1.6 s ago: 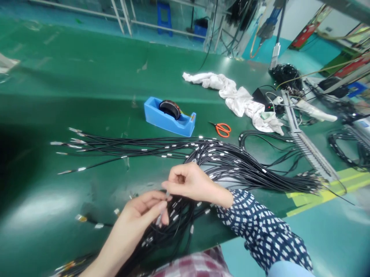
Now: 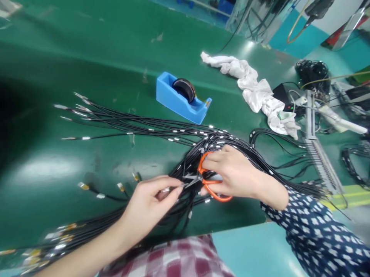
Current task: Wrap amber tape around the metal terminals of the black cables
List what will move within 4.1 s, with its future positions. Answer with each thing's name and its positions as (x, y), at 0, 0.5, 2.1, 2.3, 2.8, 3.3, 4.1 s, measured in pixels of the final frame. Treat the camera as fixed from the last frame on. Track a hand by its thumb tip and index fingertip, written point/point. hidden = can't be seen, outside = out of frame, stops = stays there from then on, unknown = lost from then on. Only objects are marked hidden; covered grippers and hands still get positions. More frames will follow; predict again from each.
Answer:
orange-handled scissors: (205, 180) (205, 182) hidden (234, 125) stops
black cable with metal terminal: (179, 185) (179, 189) (166, 202) (165, 195) (160, 185) (163, 183) (157, 179)
piece of amber tape: hidden hidden hidden hidden hidden (205, 103) (206, 123)
left hand: (181, 188)/(185, 188) (181, 192)/(186, 194) (166, 203)/(169, 201) (168, 198)/(164, 204) (163, 190)/(158, 209) (166, 185)/(169, 192) (163, 185)/(159, 199)
right hand: (200, 193)/(209, 174) (207, 180)/(219, 178) (219, 103)/(215, 103) (208, 97)/(207, 102) (207, 99)/(208, 104) (211, 106)/(211, 109) (203, 124)/(202, 126)

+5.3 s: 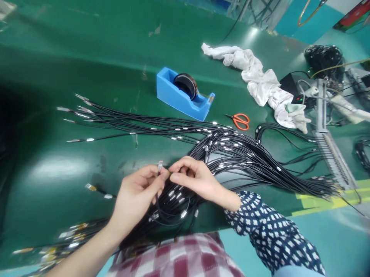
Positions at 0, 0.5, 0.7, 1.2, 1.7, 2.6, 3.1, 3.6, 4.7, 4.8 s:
black cable with metal terminal: (160, 168) (160, 172) (163, 174) (165, 181) (165, 189) (163, 175) (163, 175) (164, 175) (162, 179) (162, 178)
piece of amber tape: (169, 173) (173, 165) (164, 166) (163, 166) (166, 168) (163, 176) (163, 176) (163, 176) (162, 181) (163, 180)
left hand: (168, 172)/(166, 175) (167, 176)/(161, 177) (170, 181)/(163, 183) (165, 184)/(166, 188) (167, 196)/(165, 195) (163, 183)/(162, 172) (164, 183)/(162, 172) (165, 181)/(163, 173) (166, 182)/(162, 189) (167, 182)/(163, 189)
right hand: (171, 174)/(172, 173) (173, 167)/(175, 169) (164, 172)/(166, 168) (162, 174)/(165, 169) (165, 173)/(168, 171) (164, 178)/(167, 178) (165, 176)/(169, 178) (162, 178)/(168, 179) (163, 181)/(164, 179) (163, 181)/(164, 179)

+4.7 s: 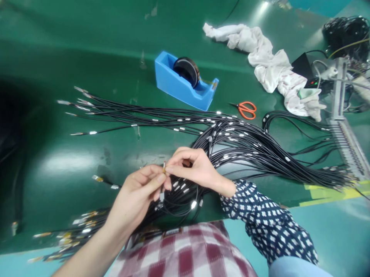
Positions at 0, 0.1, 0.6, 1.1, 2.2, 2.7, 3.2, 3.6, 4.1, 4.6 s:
orange-handled scissors: (245, 109) (245, 109) (245, 109) (245, 109) (245, 109) (245, 109) (245, 109) (245, 109) (249, 104) (226, 177)
black cable with metal terminal: (165, 170) (165, 169) (168, 169) (166, 170) (141, 175) stops
black cable with metal terminal: hidden hidden hidden hidden (71, 114) (119, 124) (178, 167) (184, 171) (197, 176) (199, 183)
piece of amber tape: (165, 172) (166, 171) (169, 172) (166, 171) (140, 174) stops
left hand: (169, 172)/(166, 180) (170, 172)/(167, 180) (174, 176)/(171, 181) (171, 176)/(168, 181) (143, 188)/(125, 203) (124, 142)/(130, 135) (187, 183)/(192, 188) (182, 172)/(184, 168) (197, 180)/(200, 175) (201, 186)/(208, 185)
right hand: (166, 171)/(167, 169) (166, 172)/(167, 169) (167, 174)/(173, 171) (168, 172)/(170, 171) (182, 123)/(181, 122) (208, 152)/(207, 155) (182, 153)/(182, 155) (194, 156)/(194, 156) (253, 111)/(247, 104) (227, 198)/(236, 175)

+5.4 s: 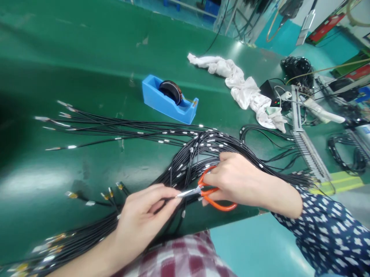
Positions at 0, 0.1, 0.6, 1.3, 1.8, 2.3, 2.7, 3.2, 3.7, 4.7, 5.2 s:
orange-handled scissors: (203, 190) (204, 191) (203, 193) (199, 191) (198, 189) (198, 194) (197, 192) (197, 193) (197, 193) (200, 185) (221, 117)
black cable with metal terminal: (173, 198) (174, 198) (173, 200) (168, 199) (167, 198) (169, 200) (168, 199) (167, 200) (168, 199) (172, 196) (137, 175)
left hand: (177, 199)/(182, 200) (176, 200)/(182, 199) (175, 202)/(181, 202) (172, 200)/(178, 201) (172, 198)/(177, 199) (172, 200)/(178, 201) (172, 200)/(177, 200) (172, 201)/(177, 201) (172, 201)/(177, 200) (171, 197)/(174, 196) (136, 178)/(143, 175)
right hand: (202, 200)/(219, 186) (201, 200)/(219, 188) (201, 201)/(220, 192) (195, 202)/(215, 187) (196, 199)/(214, 186) (195, 209)/(215, 191) (193, 204)/(213, 188) (193, 208)/(214, 190) (193, 205)/(211, 190) (194, 193)/(213, 185) (225, 120)/(224, 114)

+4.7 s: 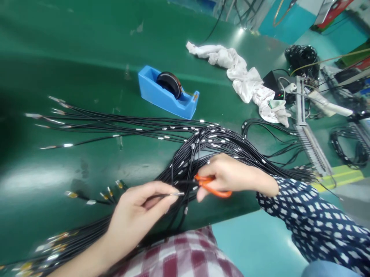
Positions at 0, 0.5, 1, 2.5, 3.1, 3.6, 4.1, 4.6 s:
orange-handled scissors: (203, 183) (224, 112) hidden hidden (222, 113) stops
black cable with metal terminal: (175, 195) (138, 173) (144, 179) (154, 182) (143, 175) (142, 180) (141, 177) (150, 176)
piece of amber tape: hidden hidden hidden (203, 104) (154, 173) (154, 176) (154, 176) (160, 172)
left hand: (174, 196)/(177, 194) (137, 177)/(144, 173) (150, 183)/(149, 188) (156, 187)/(157, 194) (154, 177)/(154, 176) (156, 178)/(156, 181) (155, 176)/(153, 184) (157, 177)/(153, 171)
right hand: (197, 192)/(216, 183) (228, 114)/(227, 108) (205, 97)/(201, 94) (201, 105)/(201, 107) (164, 168)/(153, 175) (163, 171)/(150, 176) (159, 174)/(155, 165) (160, 170)/(162, 172)

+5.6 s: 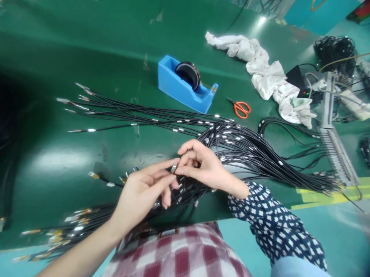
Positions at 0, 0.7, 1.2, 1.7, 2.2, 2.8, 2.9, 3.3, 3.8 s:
black cable with metal terminal: (173, 170) (174, 170) (174, 168) (169, 163) (167, 163) (172, 165) stops
piece of amber tape: (175, 172) (174, 171) (175, 169) (172, 163) (169, 163) (172, 168) stops
left hand: (176, 174)/(180, 162) (175, 175)/(180, 161) (174, 172)/(179, 161) (169, 165)/(173, 156) (175, 169)/(167, 172) (176, 170)/(175, 178) (177, 171)/(175, 175) (178, 175)/(171, 179) (177, 173)/(174, 176)
right hand: (177, 171)/(180, 155) (177, 169)/(180, 156) (178, 170)/(180, 158) (177, 160)/(176, 162) (173, 163)/(173, 165) (173, 167)/(176, 170) (174, 169)/(177, 170) stops

